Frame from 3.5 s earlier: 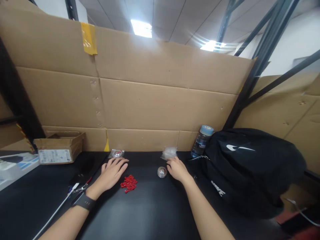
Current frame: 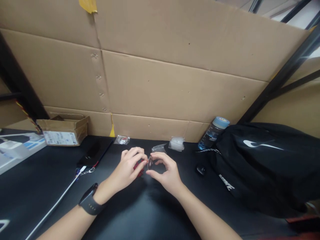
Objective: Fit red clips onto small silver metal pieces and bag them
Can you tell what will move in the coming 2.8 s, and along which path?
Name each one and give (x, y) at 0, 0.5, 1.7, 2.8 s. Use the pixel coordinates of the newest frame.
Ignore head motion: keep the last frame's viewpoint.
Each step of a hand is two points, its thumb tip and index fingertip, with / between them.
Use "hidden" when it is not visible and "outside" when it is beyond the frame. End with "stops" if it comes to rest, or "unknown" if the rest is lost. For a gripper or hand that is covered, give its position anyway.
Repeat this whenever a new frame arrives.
right hand: (147, 173)/(151, 157) (145, 175)/(151, 157) (146, 168)/(153, 161) (153, 163)/(150, 164)

